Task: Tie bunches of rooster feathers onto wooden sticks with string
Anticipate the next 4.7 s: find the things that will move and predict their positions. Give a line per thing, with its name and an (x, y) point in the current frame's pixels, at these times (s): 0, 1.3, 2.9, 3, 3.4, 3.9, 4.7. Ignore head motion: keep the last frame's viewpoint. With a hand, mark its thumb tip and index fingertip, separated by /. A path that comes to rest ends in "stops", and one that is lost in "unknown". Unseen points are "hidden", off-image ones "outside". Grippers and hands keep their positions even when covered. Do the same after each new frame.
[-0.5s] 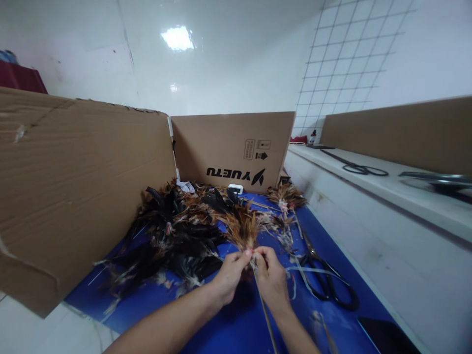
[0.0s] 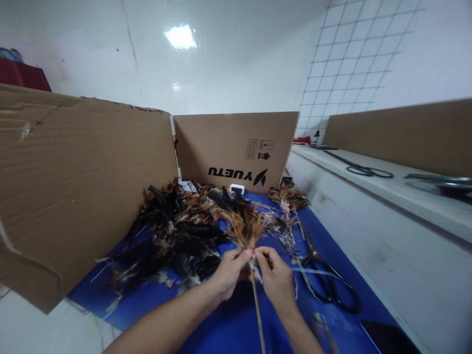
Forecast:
wooden stick with tied feathers: (247, 241) (252, 235) (268, 267) (266, 264) (258, 258) (260, 263) (256, 263)
left hand: (252, 250)/(257, 259) (246, 250)/(244, 261) (238, 280)/(245, 269) unknown
right hand: (258, 253)/(255, 255) (285, 241)/(280, 239) (295, 242)/(291, 237) (296, 241)/(292, 236) (285, 242)/(282, 254) (279, 245)/(275, 244) (273, 244)/(267, 240)

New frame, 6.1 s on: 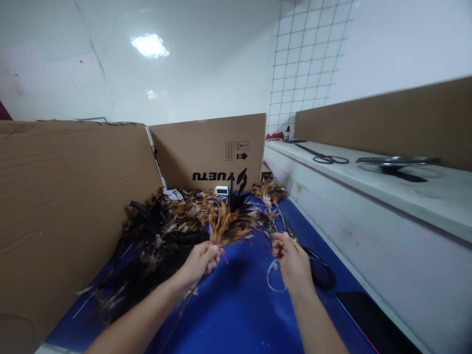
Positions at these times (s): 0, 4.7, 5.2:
right hand: (284, 232)/(277, 235) (181, 237)/(179, 239) (179, 247)/(178, 249)

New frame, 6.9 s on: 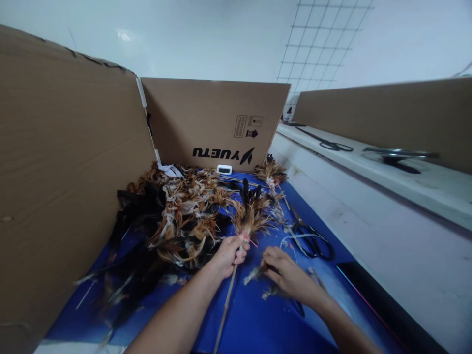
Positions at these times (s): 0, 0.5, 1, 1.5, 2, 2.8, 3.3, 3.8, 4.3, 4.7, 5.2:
wooden stick with tied feathers: (249, 223) (249, 224) (248, 223) (247, 222) (248, 222) (253, 227) (256, 227) (258, 227) (258, 226) (255, 228) (256, 230)
dark brown feather tuft: (260, 271) (269, 243) (257, 239) (253, 238) hidden hidden hidden hidden hidden hidden hidden
dark brown feather tuft: (277, 291) (277, 291) (277, 291) (277, 291) (277, 291) (273, 287) (259, 246) (255, 246) hidden hidden hidden
left hand: (246, 236)/(248, 242) (247, 236)/(250, 245) (248, 237)/(249, 247) (250, 238)/(251, 250) (253, 241)/(251, 252) (250, 239)/(253, 247) (253, 241)/(255, 252) (255, 243)/(257, 254) (256, 247)/(256, 253) (255, 244)/(250, 250) (256, 242)/(251, 254)
right hand: (268, 269)/(266, 273) (275, 246)/(266, 242) (258, 239)/(256, 245) (253, 234)/(252, 238) (254, 235)/(251, 238) (274, 285)/(270, 291) (265, 251)/(257, 254) (259, 248)/(255, 254) (257, 247)/(256, 255) (275, 241)/(274, 236) (252, 249)/(253, 261)

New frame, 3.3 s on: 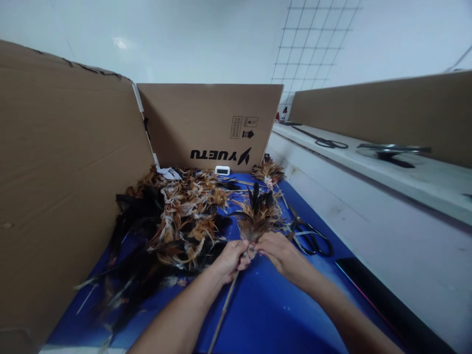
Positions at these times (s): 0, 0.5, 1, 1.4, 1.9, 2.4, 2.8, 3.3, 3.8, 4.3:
left hand: (251, 240)/(254, 251) (253, 242)/(256, 253) (254, 246)/(254, 252) (252, 243)/(248, 250) (254, 241)/(250, 253) (257, 242)/(252, 252) (251, 240)/(256, 250) (250, 241)/(263, 257) (249, 240)/(263, 257) (254, 245)/(255, 255)
right hand: (263, 250)/(255, 253) (257, 247)/(254, 253) (255, 246)/(255, 254) (272, 240)/(271, 234) (250, 248)/(251, 260) (244, 228)/(240, 239) (246, 229)/(241, 240) (248, 231)/(239, 241) (250, 234)/(238, 239) (250, 236)/(237, 240)

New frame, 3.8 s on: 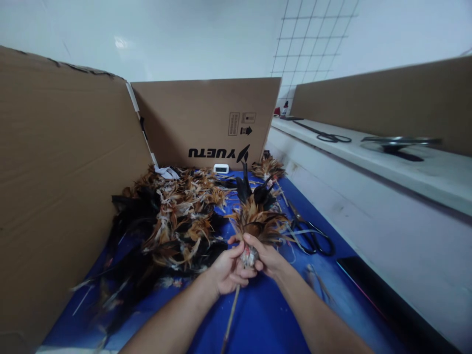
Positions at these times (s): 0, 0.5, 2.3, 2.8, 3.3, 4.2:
wooden stick with tied feathers: (253, 224) (251, 225) (247, 229) (248, 220) (236, 229) (244, 230)
reddish brown feather tuft: hidden hidden hidden (186, 197) (235, 212) (269, 261)
left hand: (244, 241)/(259, 258) (249, 246)/(250, 256) (247, 246)/(247, 255) (249, 253)/(240, 256) (244, 242)/(242, 251) (246, 242)/(241, 252)
right hand: (245, 234)/(234, 240) (245, 236)/(232, 241) (155, 228)/(154, 231) (181, 206)/(189, 204) (236, 219)/(244, 212) (267, 267)/(272, 275)

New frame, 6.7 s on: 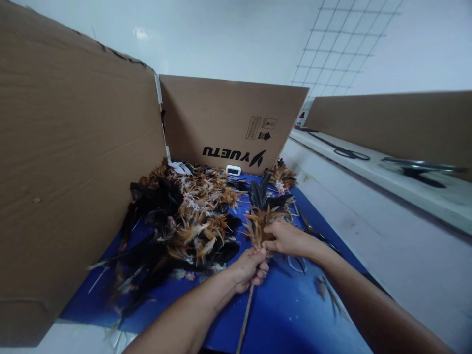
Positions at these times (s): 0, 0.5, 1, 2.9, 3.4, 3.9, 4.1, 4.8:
wooden stick with tied feathers: (261, 228) (265, 219) (264, 229) (263, 236) (264, 236) (268, 229) (267, 229) (273, 230)
golden feather tuft: hidden hidden (188, 220) (259, 242) hidden hidden hidden hidden
left hand: (270, 247)/(263, 257) (271, 254)/(264, 260) (268, 256)/(266, 263) (271, 258)/(269, 266) unknown
right hand: (268, 243)/(268, 246) (234, 225)/(232, 228) (202, 226)/(203, 229) (254, 254)/(266, 263) (267, 254)/(279, 273) (258, 237)/(252, 244) (258, 236)/(251, 244) (262, 237)/(254, 245)

